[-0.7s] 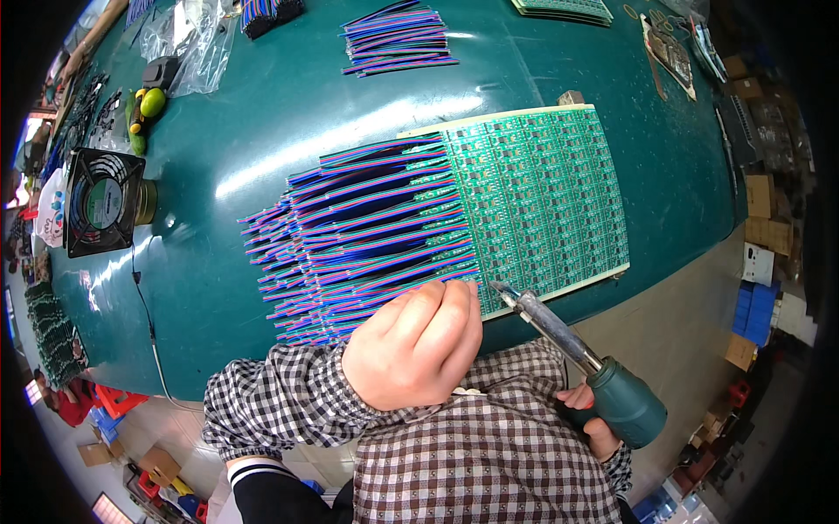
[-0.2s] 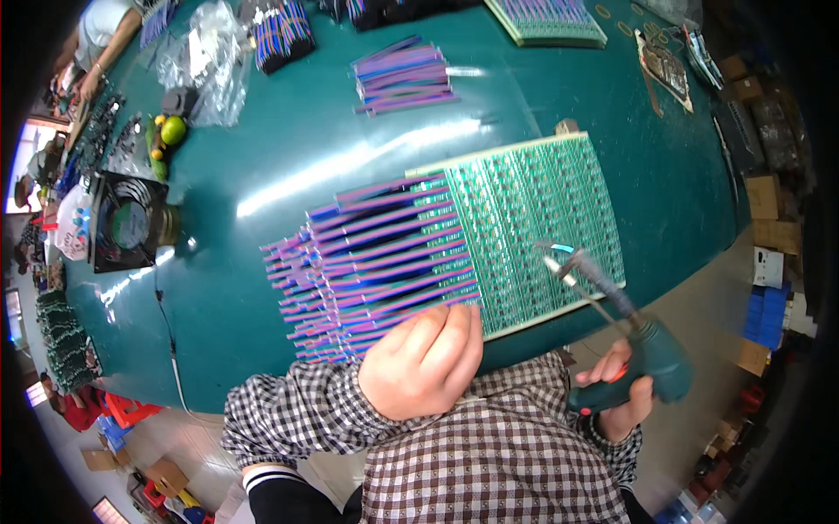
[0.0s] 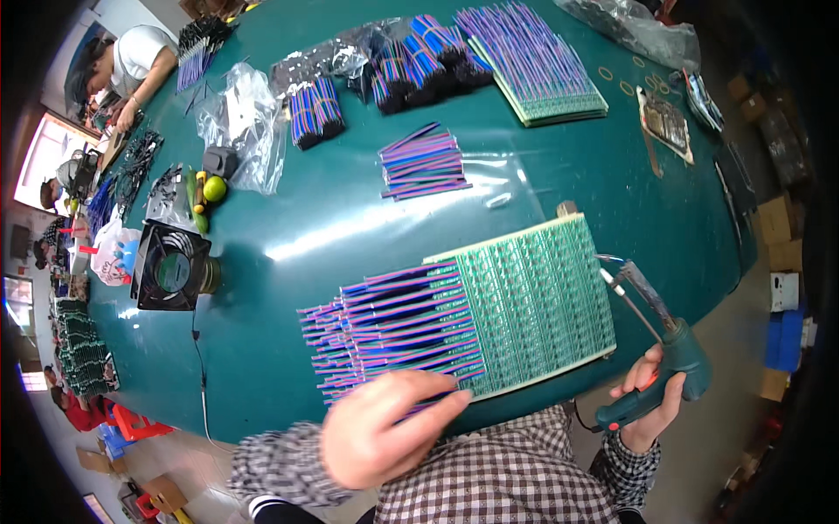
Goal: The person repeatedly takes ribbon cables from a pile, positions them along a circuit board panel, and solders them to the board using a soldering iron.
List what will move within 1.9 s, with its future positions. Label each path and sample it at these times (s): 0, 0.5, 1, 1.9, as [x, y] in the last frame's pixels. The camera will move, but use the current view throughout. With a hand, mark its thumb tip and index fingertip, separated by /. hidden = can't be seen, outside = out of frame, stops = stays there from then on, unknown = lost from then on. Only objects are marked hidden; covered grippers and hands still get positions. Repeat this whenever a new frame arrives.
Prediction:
teal soldering gun: [678, 354] [678, 328] [669, 342] [640, 408]
short multicolored ribbon cable: [433, 191] [444, 212] [451, 214] [459, 373]
left hand: [432, 406]/[467, 377] [441, 215]/[438, 205] [449, 215]/[445, 207] [458, 404]/[482, 374]
right hand: [683, 372]/[645, 347] [688, 347]/[652, 332] [676, 357]/[640, 342] [637, 444]/[603, 411]

